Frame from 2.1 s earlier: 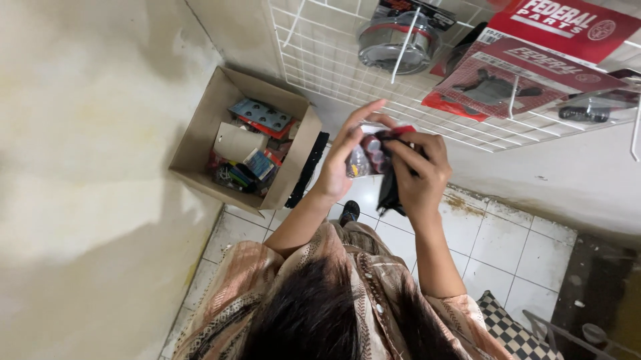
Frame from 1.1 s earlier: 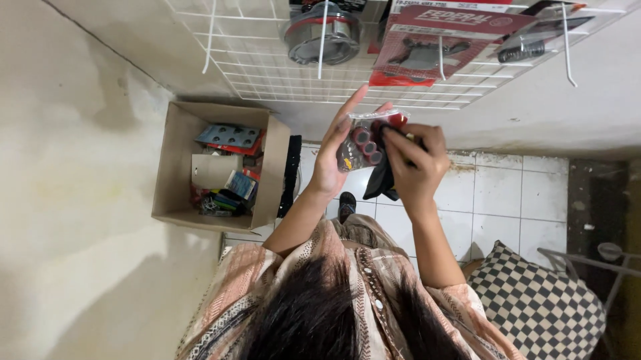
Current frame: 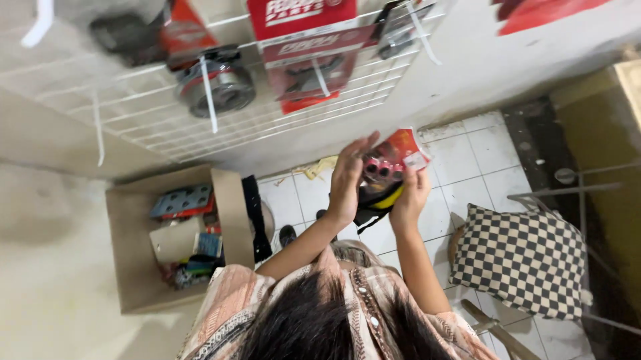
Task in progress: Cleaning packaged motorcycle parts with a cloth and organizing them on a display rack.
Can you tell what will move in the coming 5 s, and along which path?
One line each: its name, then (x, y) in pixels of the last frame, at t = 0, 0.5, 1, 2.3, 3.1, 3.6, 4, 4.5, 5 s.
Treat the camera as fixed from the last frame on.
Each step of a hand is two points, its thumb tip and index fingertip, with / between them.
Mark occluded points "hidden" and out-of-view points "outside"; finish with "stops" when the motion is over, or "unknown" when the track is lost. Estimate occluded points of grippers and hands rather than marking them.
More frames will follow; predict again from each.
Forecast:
red blister pack of roller weights: (392, 160) (435, 99) (450, 59) (434, 10) outside stops
yellow and dark gray cloth: (381, 200) (441, 141) (461, 97) (435, 61) (327, 171) (224, 221) (212, 225) (234, 216) (246, 210)
white carded bearing package: hidden hidden hidden hidden hidden (210, 188) (210, 188) (210, 188) (189, 196)
left hand: (360, 159)/(366, 137) (423, 101)/(416, 86) (431, 59)/(429, 51) (413, 30)/(411, 27) (326, 175)/(321, 173) (216, 215)/(212, 211) (188, 228)/(190, 228) (187, 231)/(192, 230) (193, 224)/(195, 223)
right hand: (409, 163)/(404, 159) (447, 88)/(449, 90) (463, 45)/(467, 45) (453, 9)/(447, 9) (329, 140)/(323, 144) (205, 223)/(223, 201) (205, 217)/(184, 207) (221, 211)/(220, 197) (228, 199)/(232, 183)

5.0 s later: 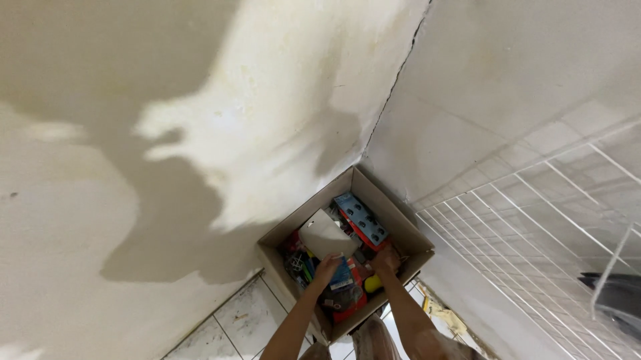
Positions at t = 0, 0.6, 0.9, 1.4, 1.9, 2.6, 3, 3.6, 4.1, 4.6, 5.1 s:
yellow and dark gray cloth: (373, 282) (373, 296) outside outside outside outside outside outside outside outside outside
white carded bearing package: (381, 252) (369, 252) (380, 308) outside outside outside outside outside outside outside outside
left hand: (344, 255)/(342, 250) (352, 268)/(348, 262) (347, 324)/(350, 302) outside outside outside outside outside outside outside outside
right hand: (373, 258)/(389, 251) (385, 270)/(383, 259) (402, 337)/(401, 320) outside outside outside outside outside outside outside outside

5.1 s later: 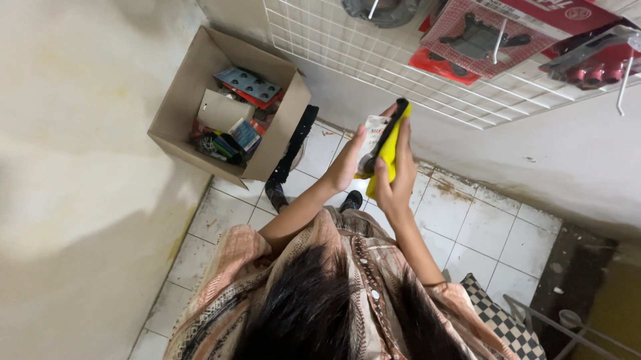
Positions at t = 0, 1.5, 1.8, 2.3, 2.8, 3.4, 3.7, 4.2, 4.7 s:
yellow and dark gray cloth: (389, 146) (376, 141) (370, 142) (359, 147) (374, 152) (365, 157) (366, 168) (371, 144) (379, 132)
white carded bearing package: (372, 142) hidden (352, 117) (340, 109) (361, 127) (349, 127) (341, 131) (358, 120) (360, 110)
left hand: (380, 114)/(396, 109) (339, 112)/(365, 80) (343, 112)/(377, 78) (322, 110)/(343, 64) (339, 113)/(374, 80) (328, 113)/(365, 80) (303, 108)/(341, 70) (342, 107)/(378, 78) (346, 84)/(386, 92)
right hand: (380, 158)/(404, 123) (348, 176)/(353, 133) (369, 162)/(376, 116) (363, 169)/(360, 125) (383, 161)/(371, 130) (373, 157)/(361, 132) (372, 165)/(372, 152) (362, 153)/(365, 127) (356, 160)/(353, 130)

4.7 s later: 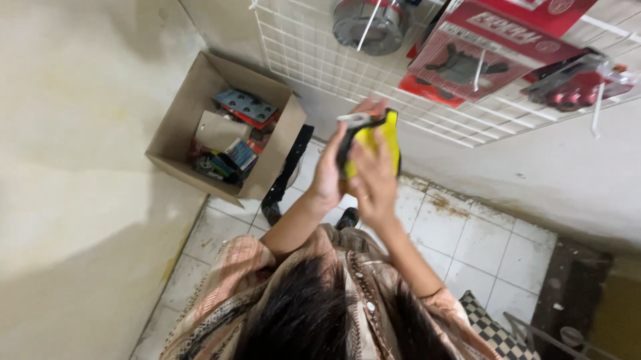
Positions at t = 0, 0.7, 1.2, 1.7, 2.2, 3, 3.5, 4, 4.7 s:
yellow and dark gray cloth: (374, 146) (363, 142) (360, 147) (347, 121) (366, 161) (391, 160) (377, 160) (372, 163) (362, 169)
white carded bearing package: (356, 125) (347, 128) (330, 126) (334, 134) (357, 177) (350, 140) (362, 142) (357, 137) (345, 143)
left hand: (342, 100)/(381, 108) (331, 110)/(365, 107) (316, 90)/(353, 86) (314, 93)/(351, 82) (374, 121)/(393, 106) (354, 118)/(346, 133) (369, 139)/(371, 150) (356, 133)/(360, 146) (346, 132)/(347, 153)
right hand: (352, 173)/(349, 144) (357, 135)/(360, 99) (341, 147)/(338, 115) (337, 134)/(336, 96) (366, 123)/(353, 86) (408, 134)/(401, 137) (386, 143)/(379, 136) (371, 141)/(368, 155) (355, 153)/(351, 156)

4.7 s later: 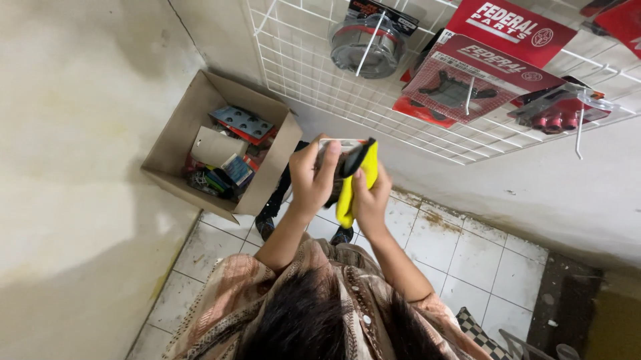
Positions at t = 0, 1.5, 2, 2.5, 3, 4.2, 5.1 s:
yellow and dark gray cloth: (357, 178) (370, 162) (376, 160) (380, 185) (345, 150) (359, 152) (357, 153)
white carded bearing package: (339, 152) (323, 151) (332, 161) (332, 156) (357, 130) (348, 148) (337, 165)
left hand: (339, 141)/(341, 162) (304, 131)/(326, 107) (324, 132)/(357, 117) (326, 131)/(324, 112) (337, 135)/(358, 110) (341, 156)/(363, 117) (325, 144)/(356, 129)
right hand: (349, 162)/(346, 165) (338, 188)/(331, 189) (363, 186)/(347, 186) (376, 166)/(392, 155) (342, 173)/(351, 139) (354, 182)/(359, 149) (356, 165)/(351, 139)

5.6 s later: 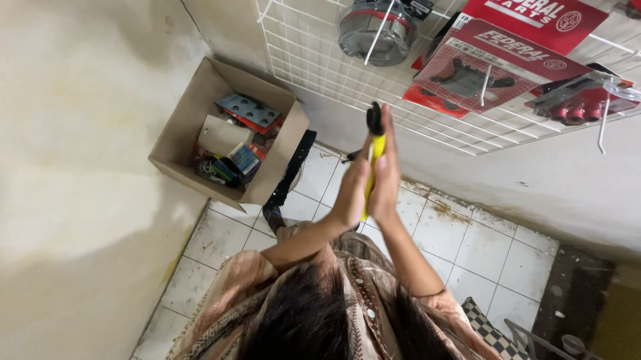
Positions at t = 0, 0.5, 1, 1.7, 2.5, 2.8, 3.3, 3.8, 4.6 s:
yellow and dark gray cloth: (375, 150) (376, 152) (369, 153) (373, 148) (370, 162) (370, 163) (390, 142) (397, 159) (463, 223)
white carded bearing package: (369, 155) (357, 131) (353, 120) (357, 150) (362, 143) (361, 143) (366, 139) (393, 157) (488, 178)
left hand: (366, 162)/(380, 127) (339, 117)/(375, 110) (332, 117)/(368, 115) (344, 124)/(379, 116) (353, 124)/(384, 113) (351, 125)/(383, 114) (361, 142)/(385, 155) (390, 166)/(385, 166) (495, 188)/(503, 149)
right hand: (377, 148)/(378, 109) (356, 167)/(362, 132) (343, 180)/(336, 147) (376, 150)/(370, 117) (373, 169)/(369, 144) (373, 171)/(368, 146) (384, 141)/(380, 127) (429, 117)/(412, 153) (482, 185)/(474, 189)

